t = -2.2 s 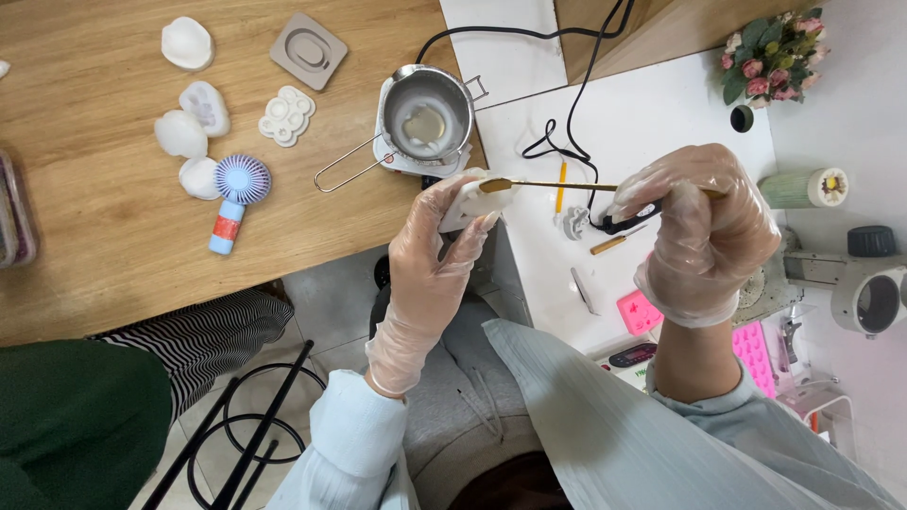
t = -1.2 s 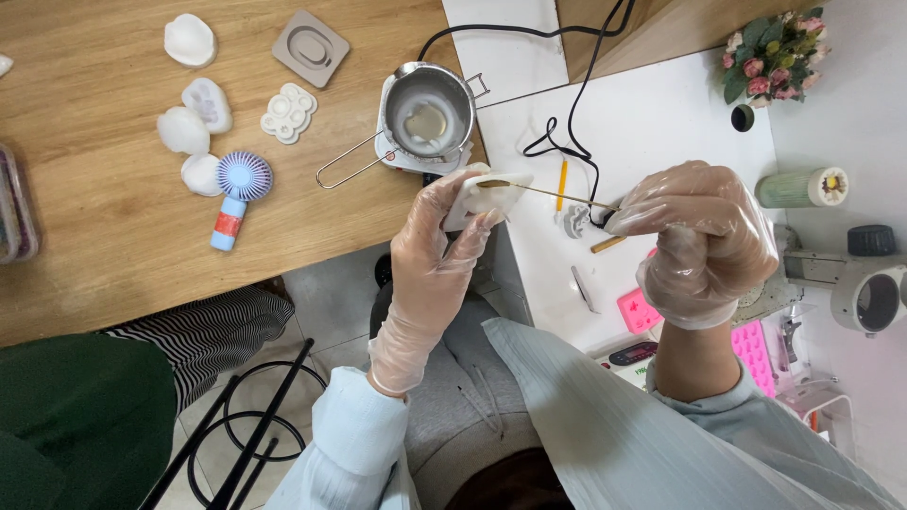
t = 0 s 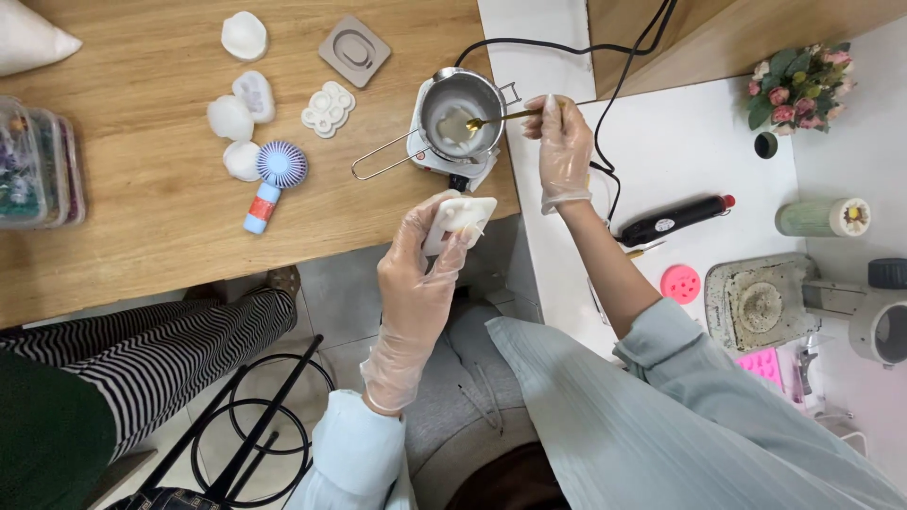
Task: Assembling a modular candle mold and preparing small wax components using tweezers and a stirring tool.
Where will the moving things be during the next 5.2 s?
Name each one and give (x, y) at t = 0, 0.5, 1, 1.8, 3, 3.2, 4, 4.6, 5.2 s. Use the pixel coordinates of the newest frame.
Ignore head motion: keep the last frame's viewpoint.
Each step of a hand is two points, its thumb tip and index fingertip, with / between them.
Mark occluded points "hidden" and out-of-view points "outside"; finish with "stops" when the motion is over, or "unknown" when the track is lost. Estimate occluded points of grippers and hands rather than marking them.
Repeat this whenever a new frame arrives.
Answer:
white square frame-shaped wax piece: (459, 222) (454, 227) (448, 222) (505, 237) (495, 249) (493, 247) (483, 246) (486, 252) (473, 249)
long gold spoon: (513, 116) (508, 113) (496, 107) (564, 165) (573, 180) (571, 180) (592, 172) (602, 186) (591, 221)
left hand: (467, 232)/(446, 200) (458, 237)/(438, 205) (453, 230)/(432, 198) (511, 239)/(492, 205) (504, 248)/(483, 214) (502, 247)/(482, 214) (490, 251)/(480, 217) (480, 253)/(474, 217) (463, 248)/(458, 212)
right hand: (550, 98)/(532, 107) (532, 97)/(518, 107) (544, 82)/(525, 92) (639, 112)/(611, 136) (658, 134)/(626, 156) (656, 137)/(627, 157) (680, 127)/(650, 151) (698, 145)/(663, 165) (687, 209)/(645, 223)

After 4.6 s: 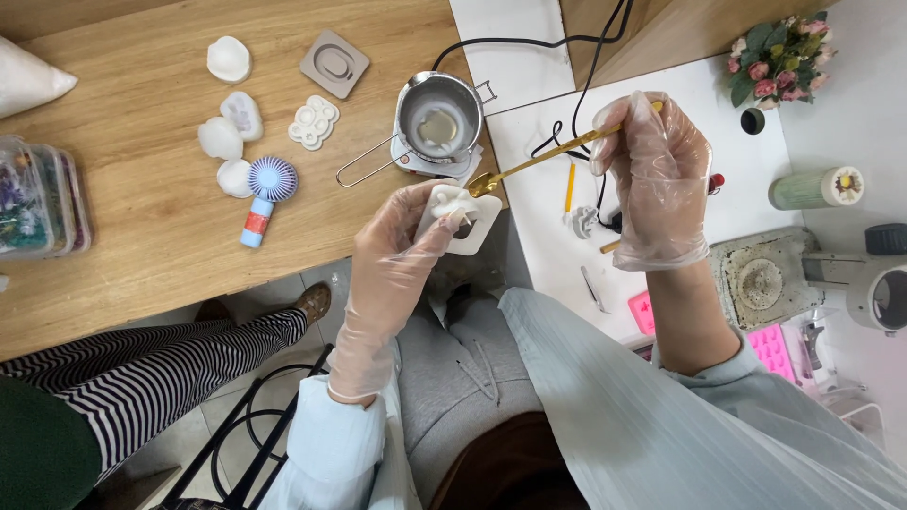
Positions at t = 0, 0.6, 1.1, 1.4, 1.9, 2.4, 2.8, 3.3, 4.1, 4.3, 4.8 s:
white square frame-shaped wax piece: (461, 220) (448, 216) (448, 217) (443, 197) (425, 109) (424, 109) (404, 100) (382, 94) (396, 112) (408, 113) (413, 114)
long gold spoon: (561, 149) (547, 172) (548, 189) (528, 165) (492, 73) (498, 77) (505, 90) (468, 103) (489, 101) (497, 91) (488, 74)
left hand: (454, 218)/(448, 189) (437, 214)/(433, 184) (432, 214)/(431, 186) (425, 187)/(425, 168) (414, 103)/(406, 82) (415, 105)/(407, 85) (393, 94)/(388, 75) (363, 95)/(358, 72) (390, 115)/(378, 89) (402, 122)/(392, 92) (407, 122)/(401, 92)
right hand: (641, 102)/(613, 124) (628, 148)/(596, 170) (608, 183)/(589, 192) (586, 156)/(570, 168) (532, 63)/(521, 66) (533, 75)/(526, 80) (542, 82)/(531, 90) (493, 92)/(480, 97) (543, 89)/(521, 97) (561, 76)/(538, 86) (549, 53)/(523, 65)

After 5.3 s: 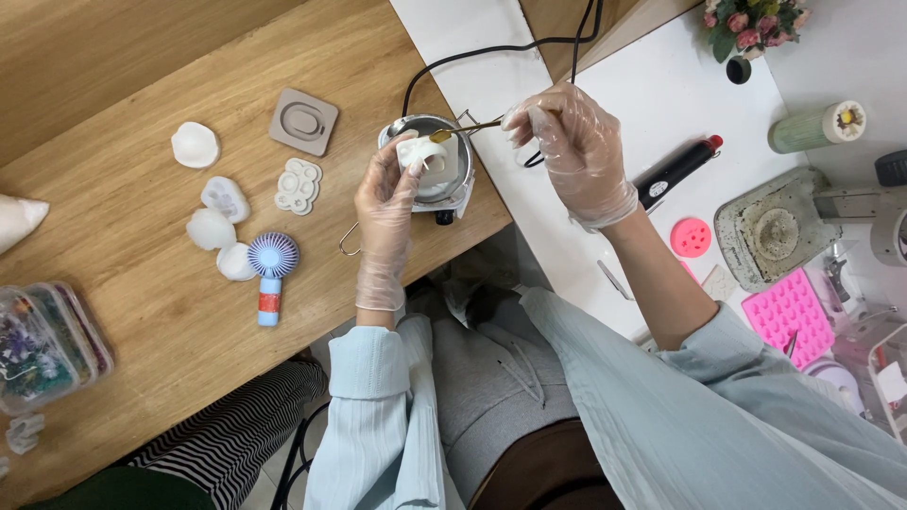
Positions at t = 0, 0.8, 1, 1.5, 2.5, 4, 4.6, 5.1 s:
white square frame-shaped wax piece: (427, 156) (418, 134) (417, 135) (416, 144) (410, 146) (435, 165) (438, 179) (434, 184)
long gold spoon: (490, 125) (496, 122) (494, 117) (498, 119) (462, 156) (404, 157) stops
left hand: (419, 163)/(411, 136) (411, 144)/(399, 121) (411, 145)/(399, 120) (402, 136)/(397, 122) (386, 128)/(387, 130) (397, 168)/(408, 162) (421, 197)/(419, 178) (416, 202)/(415, 186)
right hand: (538, 111)/(524, 118) (524, 111)/(514, 117) (527, 106)/(513, 111) (542, 101)/(526, 107) (484, 151)/(476, 151) (458, 158)/(446, 168) (458, 161)/(448, 166) (449, 163)/(444, 174)

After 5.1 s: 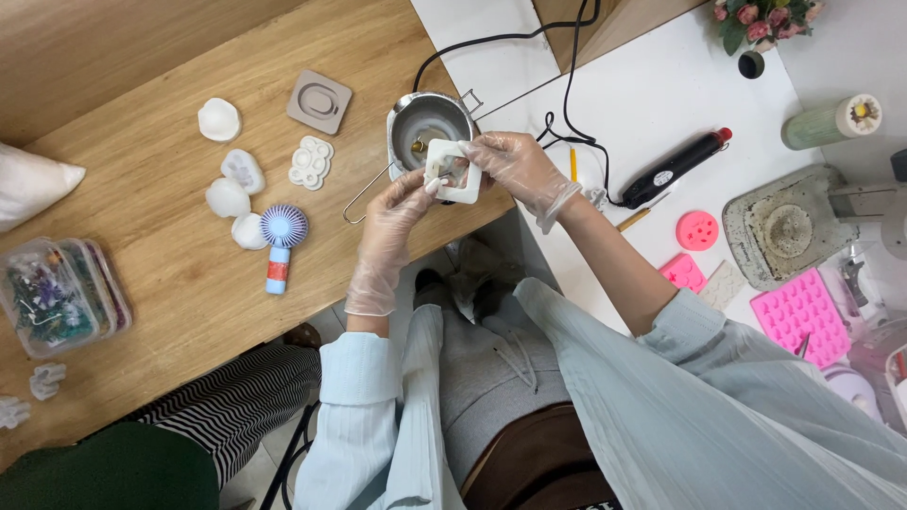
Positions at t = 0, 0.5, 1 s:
white square frame-shaped wax piece: (452, 170) (424, 162) (417, 162)
long gold spoon: (422, 146) (471, 144) (476, 139)
left hand: (433, 189)/(434, 171) (406, 181)/(408, 168) (398, 181)/(397, 169)
right hand: (468, 149)/(463, 160) (487, 136)/(504, 120) (491, 131)/(497, 130)

